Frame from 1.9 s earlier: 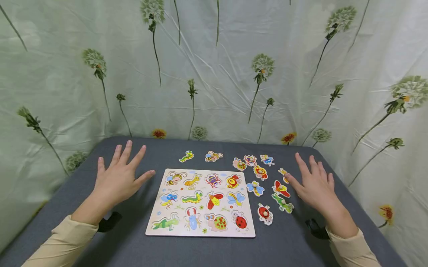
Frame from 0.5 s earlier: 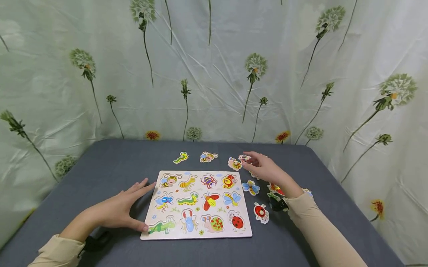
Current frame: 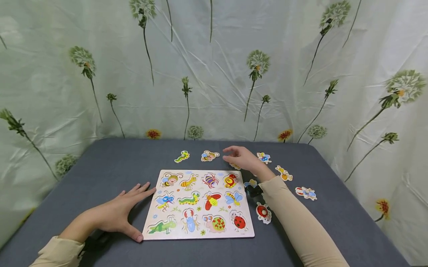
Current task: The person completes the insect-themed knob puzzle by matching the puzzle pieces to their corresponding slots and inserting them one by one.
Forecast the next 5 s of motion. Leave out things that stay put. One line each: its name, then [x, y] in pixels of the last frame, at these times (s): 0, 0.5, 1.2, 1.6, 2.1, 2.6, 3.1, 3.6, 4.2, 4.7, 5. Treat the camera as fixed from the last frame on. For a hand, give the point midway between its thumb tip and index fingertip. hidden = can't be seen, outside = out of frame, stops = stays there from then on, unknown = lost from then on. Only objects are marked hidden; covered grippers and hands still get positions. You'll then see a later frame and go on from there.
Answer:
bee puzzle piece: [210, 156] [210, 156] [210, 156] [210, 156] [206, 156] [205, 156] [206, 156] [204, 157] [199, 159] [190, 164] [183, 167]
right hand: [222, 155] [212, 155] [206, 156] [205, 156] [205, 156] [205, 157] [205, 157] [202, 157] [197, 159] [188, 164] [182, 168]

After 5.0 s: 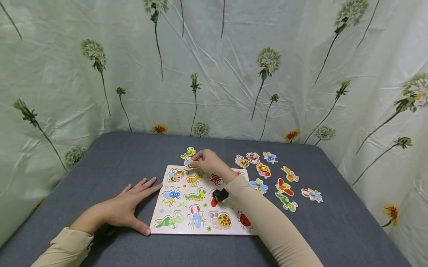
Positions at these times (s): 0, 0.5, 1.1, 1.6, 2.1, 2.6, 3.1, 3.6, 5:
bee puzzle piece: [190, 164] [181, 170] [175, 175] stops
right hand: [188, 164] [179, 170] [173, 175] [171, 177] [172, 177] [172, 177] [172, 177] [181, 173] [247, 173]

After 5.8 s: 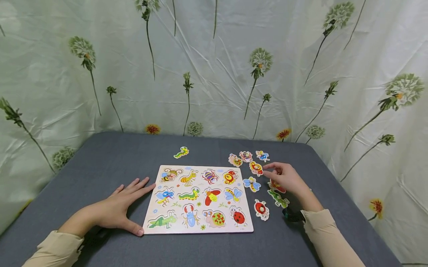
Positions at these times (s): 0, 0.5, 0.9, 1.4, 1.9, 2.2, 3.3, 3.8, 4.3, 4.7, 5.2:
yellow ant puzzle piece: [281, 172] [281, 172] [281, 172] [280, 170] [280, 170] [280, 170] [279, 170] [270, 167] [261, 167] [253, 168] [242, 168]
right hand: [262, 172] [271, 172] [276, 171] [279, 172] [280, 173] [280, 173] [279, 172] [271, 170] [261, 168] [253, 169] [242, 169]

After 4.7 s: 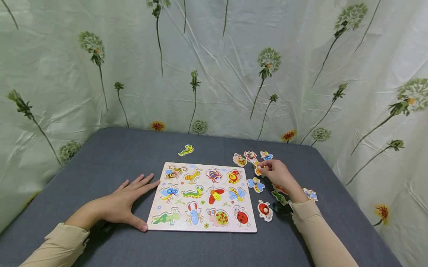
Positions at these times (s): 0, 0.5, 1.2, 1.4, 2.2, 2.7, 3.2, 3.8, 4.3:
yellow ant puzzle piece: [258, 168] [248, 168] [227, 167] [223, 169] [208, 172] [200, 174] [196, 176] stops
right hand: [257, 169] [246, 169] [226, 169] [221, 171] [204, 173] [197, 176] [193, 177] stops

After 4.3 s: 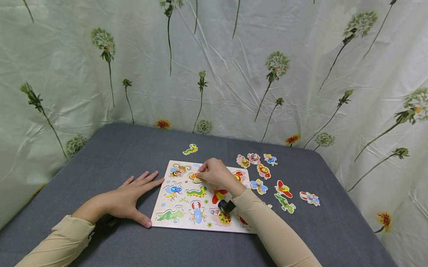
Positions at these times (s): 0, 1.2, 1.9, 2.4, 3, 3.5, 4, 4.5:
right hand: [195, 177] [193, 177] [194, 176] [202, 171] [211, 168] [223, 163] [233, 157] [244, 154]

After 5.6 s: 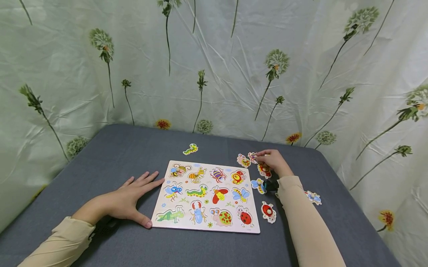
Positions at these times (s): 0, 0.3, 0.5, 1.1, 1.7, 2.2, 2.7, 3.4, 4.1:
purple striped spider puzzle piece: [253, 157] [253, 157] [253, 157] [254, 157] [256, 155] [248, 156] [239, 158] [223, 167] [218, 174]
right hand: [254, 158] [253, 158] [253, 158] [254, 159] [255, 157] [248, 157] [239, 160] [222, 170] [215, 176]

